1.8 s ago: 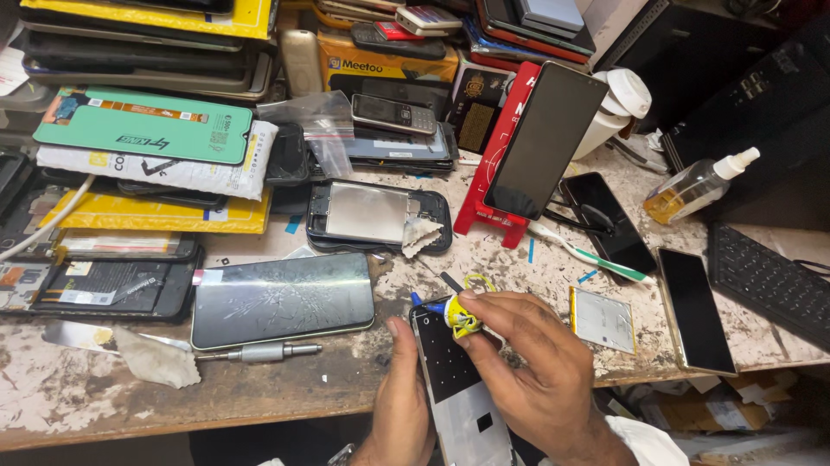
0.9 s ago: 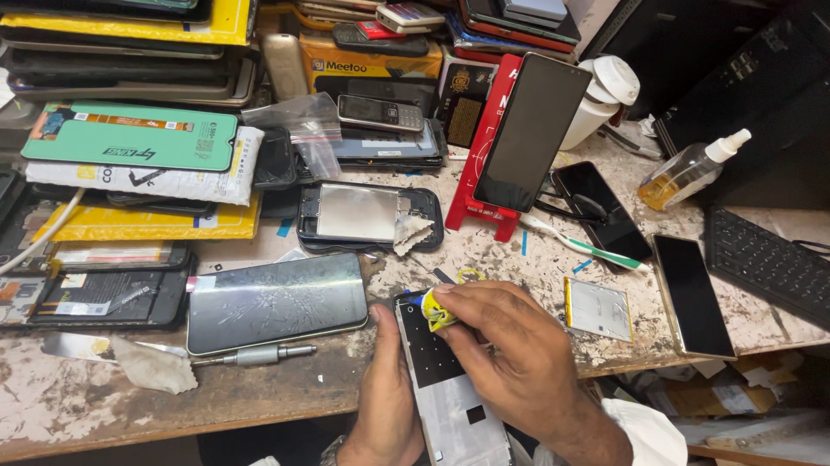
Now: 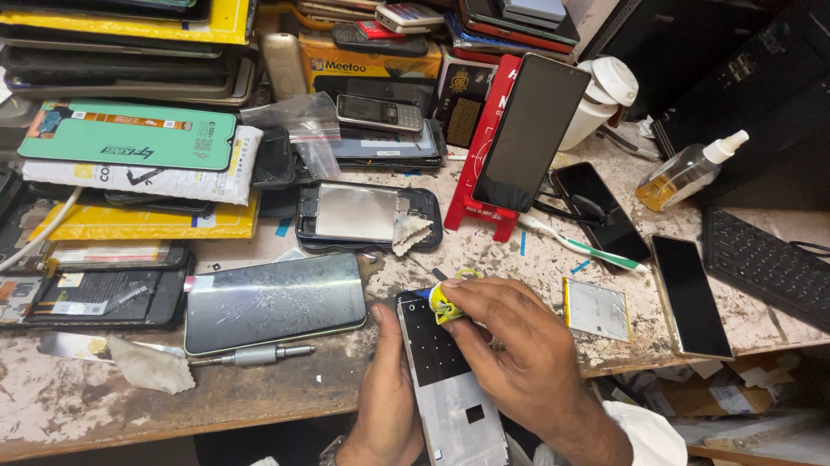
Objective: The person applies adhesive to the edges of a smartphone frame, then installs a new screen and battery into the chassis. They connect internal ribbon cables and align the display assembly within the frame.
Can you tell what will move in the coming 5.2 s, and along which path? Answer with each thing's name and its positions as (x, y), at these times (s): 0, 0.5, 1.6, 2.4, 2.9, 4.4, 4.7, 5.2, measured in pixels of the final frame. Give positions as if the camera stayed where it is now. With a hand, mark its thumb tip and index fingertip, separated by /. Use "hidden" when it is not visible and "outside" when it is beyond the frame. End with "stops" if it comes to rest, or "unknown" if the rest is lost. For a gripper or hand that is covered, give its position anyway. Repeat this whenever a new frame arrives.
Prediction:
yellow glue tube with blue nozzle: (444, 303) (457, 296) (434, 304) (432, 307) (431, 311) (434, 325) (433, 327) (433, 334)
left hand: (378, 310)/(443, 300) (377, 311)/(462, 311) (380, 308)/(456, 304) (380, 309)/(459, 306) (380, 306)/(457, 307) (379, 308)/(449, 300) stops
right hand: (452, 326)/(448, 288) (468, 319)/(467, 280) (445, 328)/(440, 287) (441, 333)/(440, 291) (442, 334)/(440, 296) (443, 350)/(444, 309) (444, 351)/(442, 313) (441, 360)/(440, 318)

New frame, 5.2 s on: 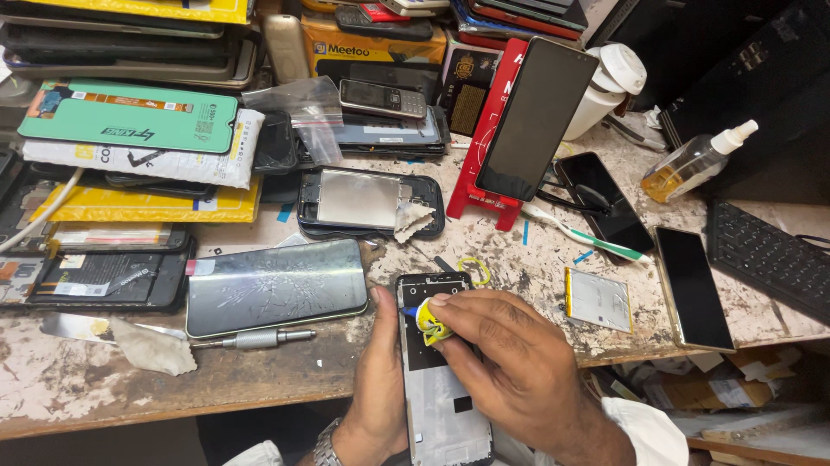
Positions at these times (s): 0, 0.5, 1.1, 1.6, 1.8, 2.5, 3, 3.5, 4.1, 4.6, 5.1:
smartphone frame with black and silver plate: (444, 369) (443, 370) (440, 369) (436, 365) (436, 364) (436, 363) (434, 362) (432, 358) (429, 353) (426, 349) (425, 346)
yellow glue tube with blue nozzle: (432, 321) (430, 331) (426, 339) (425, 345) (425, 347) (425, 352) (424, 358) (422, 366) (421, 378) (419, 387) (420, 399)
left hand: (376, 293)/(447, 290) (374, 291)/(448, 292) (369, 286)/(443, 285) (364, 282)/(440, 283) (364, 285)/(438, 283) (366, 284)/(438, 288) (362, 281)/(441, 281) (360, 278)/(452, 289) (359, 275)/(447, 283) stops
right hand: (439, 347)/(439, 305) (443, 357)/(438, 314) (446, 364)/(433, 320) (440, 370)/(430, 328) (440, 373)/(431, 329) (441, 376)/(433, 334) (440, 380)/(429, 338) (441, 387)/(430, 346) (437, 400)/(428, 360) (439, 407)/(427, 368) (442, 422)/(430, 382)

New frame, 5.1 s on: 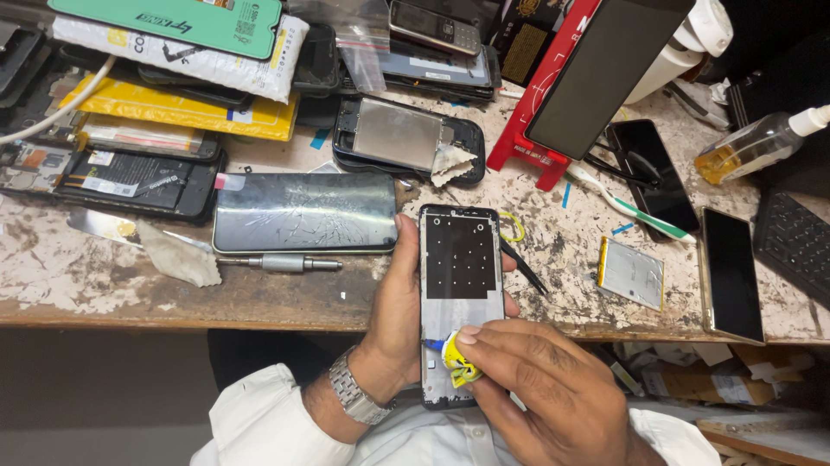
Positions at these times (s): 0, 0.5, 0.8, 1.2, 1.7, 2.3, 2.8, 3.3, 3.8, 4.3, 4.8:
smartphone frame with black and silver plate: (463, 304) (461, 301) (460, 298) (458, 296) (457, 292) (471, 289) (470, 277) (483, 329) (505, 358) stops
yellow glue tube with blue nozzle: (458, 357) (458, 369) (458, 379) (457, 389) (457, 400) (475, 402) (503, 403) (598, 275) (573, 261) stops
left hand: (394, 219)/(492, 241) (394, 217)/(489, 233) (392, 214)/(491, 234) (391, 213)/(486, 226) (392, 210)/(486, 223) (404, 196)/(504, 209) (392, 194)/(501, 202) (392, 249)/(520, 261) (412, 270)/(546, 299) (416, 275)/(543, 294) (418, 275)/(544, 295)
right hand: (476, 383)/(473, 341) (476, 390)/(470, 351) (475, 397)/(467, 359) (475, 404)/(465, 369) (472, 416)/(460, 377) (491, 427)/(480, 381) (528, 423)/(513, 377) (589, 304)/(616, 258) (578, 294)/(599, 245) (571, 295)/(593, 251) (577, 298)/(596, 252)

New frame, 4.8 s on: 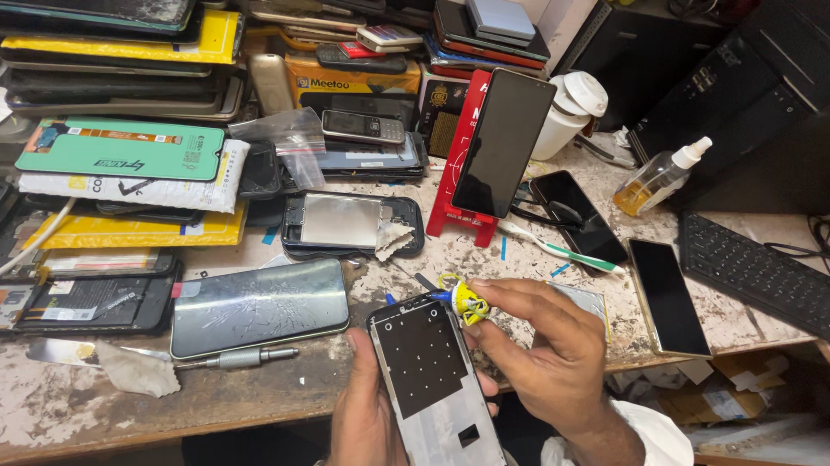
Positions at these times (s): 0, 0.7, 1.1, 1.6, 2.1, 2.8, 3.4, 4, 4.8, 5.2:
smartphone frame with black and silver plate: (434, 395) (435, 392) (434, 392) (453, 384) (449, 382) (440, 376) (442, 376) (441, 375) (434, 370) (430, 369)
yellow glue tube with blue nozzle: (467, 302) (471, 298) (473, 297) (472, 295) (466, 305) (467, 309) (461, 307) (463, 311) (463, 317) (467, 319)
left hand: (347, 331)/(462, 330) (345, 330)/(459, 328) (347, 334)/(451, 323) (389, 349)/(432, 312) (391, 361)/(415, 310) (379, 361)/(404, 302) (382, 361)/(400, 305) (381, 362)/(400, 304) (371, 357)/(396, 297) (366, 353)/(392, 292)
right hand: (479, 327)/(480, 287) (485, 320)/(486, 282) (485, 319)/(488, 282) (484, 319)/(487, 280) (475, 330)/(479, 291) (470, 332)/(484, 299) (464, 333)/(473, 295) (468, 337)/(478, 298) (469, 340)/(475, 303) (472, 342)/(481, 305)

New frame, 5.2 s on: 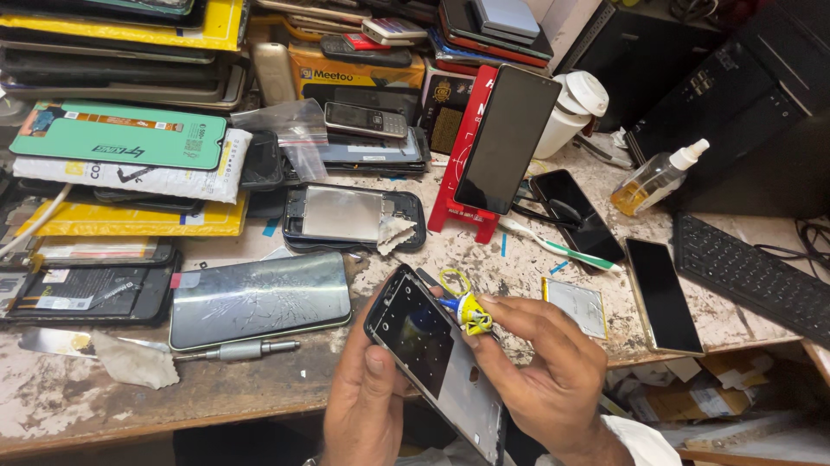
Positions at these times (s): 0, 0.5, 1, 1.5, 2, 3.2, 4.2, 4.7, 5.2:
smartphone frame with black and silver plate: (436, 364) (428, 360) (426, 360) (431, 360) (430, 361) (422, 353) (415, 347) (412, 344) (410, 343)
yellow glue tube with blue nozzle: (472, 315) (473, 314) (479, 315) (471, 317) (473, 320) (473, 324) (478, 329) stops
left hand: (373, 347)/(397, 286) (353, 332)/(390, 285) (341, 333)/(390, 288) (357, 343)/(387, 290) (359, 346)/(384, 293) (350, 347)/(378, 283) (341, 338)/(372, 280) (335, 339)/(366, 277) (334, 339)/(364, 278)
right hand: (477, 337)/(488, 300) (480, 338)/(489, 302) (481, 341)/(493, 302) (477, 340)/(487, 302) (479, 343)/(488, 306) (480, 349)/(487, 310) (484, 353)/(493, 317) stops

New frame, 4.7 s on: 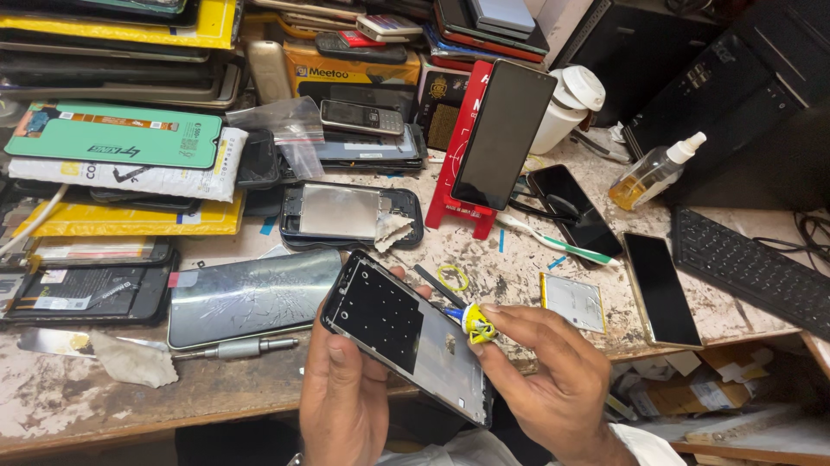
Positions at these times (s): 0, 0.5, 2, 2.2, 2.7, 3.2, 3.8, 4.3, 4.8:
smartphone frame with black and silver plate: (409, 339) (406, 338) (395, 334) (391, 330) (387, 328) (377, 327) (371, 325) (366, 323) (361, 327)
yellow glue tube with blue nozzle: (476, 322) (475, 325) (479, 327) (479, 327) (479, 328) (481, 328) (486, 331) stops
left hand: (331, 334)/(362, 274) (330, 334)/(360, 274) (317, 330)/(354, 272) (312, 332)/(345, 273) (303, 333)/(337, 270) (287, 332)/(327, 264) (283, 332)/(321, 264) (281, 336)/(317, 264) (277, 354)/(313, 266)
right hand: (480, 346)/(491, 310) (481, 350)/(488, 313) (487, 352)/(496, 316) (487, 352)/(494, 315) (487, 351)/(494, 317) (493, 353)/(498, 318) (494, 355)/(499, 322) (496, 358)/(500, 323) (495, 362)/(502, 327)

